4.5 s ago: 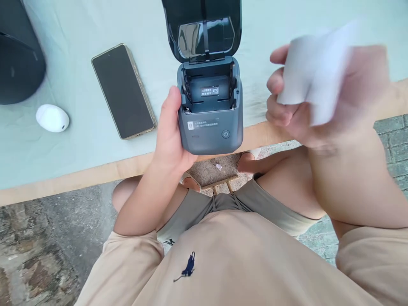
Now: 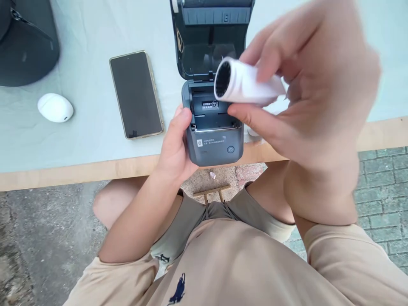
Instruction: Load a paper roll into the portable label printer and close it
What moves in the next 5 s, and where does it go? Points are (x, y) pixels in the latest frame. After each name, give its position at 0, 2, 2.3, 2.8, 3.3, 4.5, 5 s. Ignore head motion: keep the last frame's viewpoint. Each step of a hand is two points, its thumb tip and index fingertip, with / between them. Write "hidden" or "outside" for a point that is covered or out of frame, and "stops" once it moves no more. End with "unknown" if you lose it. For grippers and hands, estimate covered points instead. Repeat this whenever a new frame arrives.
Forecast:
dark blue portable label printer: (214, 121) (217, 120) (219, 121) (219, 128) (225, 122) (231, 126) (226, 125)
thin white paper roll with wide black core: hidden (218, 118) (220, 119) (220, 161) (225, 145) (233, 119) (281, 98)
left hand: (185, 99)/(211, 96) (219, 130)/(207, 100) (223, 134)/(210, 96) (207, 122)/(215, 104) (194, 98)/(221, 99) (210, 109)/(226, 101) (199, 106)/(223, 97)

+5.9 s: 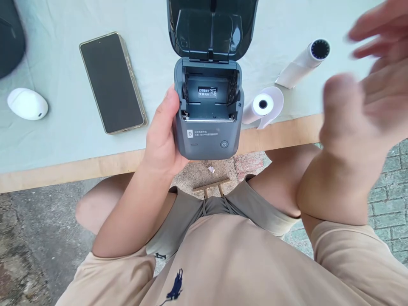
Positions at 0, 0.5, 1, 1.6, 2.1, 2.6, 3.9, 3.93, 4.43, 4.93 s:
dark blue portable label printer: (208, 109) (209, 110) (209, 110) (208, 113) (203, 108) (210, 107) (213, 110) (216, 107) (214, 117) (207, 112)
thick white paper roll with small core: (260, 107) (278, 91) (263, 53) (215, 101) (206, 111) (216, 138) (213, 130) (215, 115) (225, 115) (304, 68)
left hand: (173, 85)/(207, 76) (174, 86)/(200, 86) (176, 85)/(197, 83) (176, 87)/(192, 78) (200, 117)/(188, 84) (214, 134)/(196, 77) (174, 89)/(200, 90) (176, 88)/(202, 86) (196, 101)/(210, 77) (175, 88)/(201, 88)
right hand: (304, 91)/(333, 16) (255, 119)/(289, 65) (258, 95)/(258, 51) (224, 104)/(228, 104) (221, 129)/(223, 106) unknown

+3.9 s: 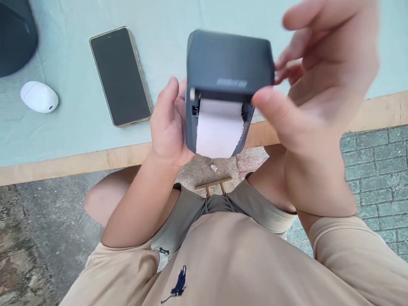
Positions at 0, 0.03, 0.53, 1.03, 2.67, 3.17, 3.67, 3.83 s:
dark blue portable label printer: (223, 98) (226, 95) (223, 105) (216, 102) (221, 104) (218, 102) (218, 101) (224, 105)
thick white paper roll with small core: (221, 121) (224, 106) (231, 107) (313, 56) hidden hidden hidden hidden
thin white paper roll with wide black core: (318, 49) (318, 49) (318, 49) hidden (242, 74) (221, 96) (222, 85) (229, 86)
left hand: (183, 78)/(210, 79) (185, 77)/(212, 74) (206, 88)/(221, 65) (185, 76)/(211, 76) (210, 94)/(208, 67) (203, 88)/(205, 70) (212, 106)/(207, 72) (223, 120)/(210, 69)
right hand: (257, 93)/(277, 34) (272, 72)/(296, 29) (232, 111)/(223, 87) (313, 54)/(296, 48) (250, 97)/(243, 61) (227, 113)/(231, 117) (251, 91)/(248, 92) (239, 102)/(235, 99)

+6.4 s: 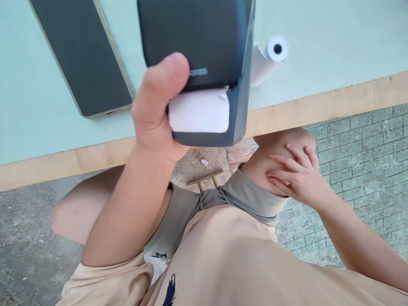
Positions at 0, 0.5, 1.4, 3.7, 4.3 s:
dark blue portable label printer: (201, 68) (209, 65) (221, 71) (223, 84) (225, 81)
thin white paper roll with wide black core: (199, 111) (209, 111) (224, 100) hidden (338, 22)
left hand: (157, 39)/(198, 38) (206, 59)/(215, 36) (163, 41)/(212, 38) (193, 42)/(215, 45) (198, 43)/(236, 39)
right hand: (272, 177)/(272, 177) (262, 183)/(271, 186) (284, 158)/(288, 160) unknown

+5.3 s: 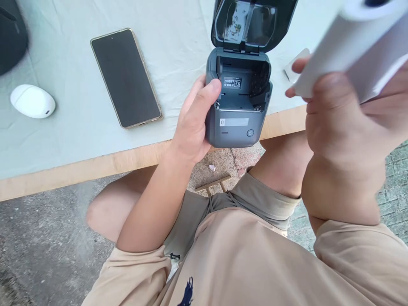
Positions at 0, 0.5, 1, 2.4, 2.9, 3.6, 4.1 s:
thick white paper roll with small core: hidden (242, 91) (237, 102) (242, 136) (236, 135) (242, 97) (367, 66)
left hand: (218, 75)/(230, 75) (228, 85)/(231, 77) (240, 107)/(225, 74) (217, 73)/(239, 72) (201, 74)/(232, 80) (219, 71)/(235, 81) (211, 71)/(229, 81)
right hand: (315, 76)/outside (258, 101)/(250, 94) (284, 68)/outside (265, 102)/(265, 37) (250, 130)/(267, 36) (251, 100)/(241, 78) (390, 50)/(321, 51)

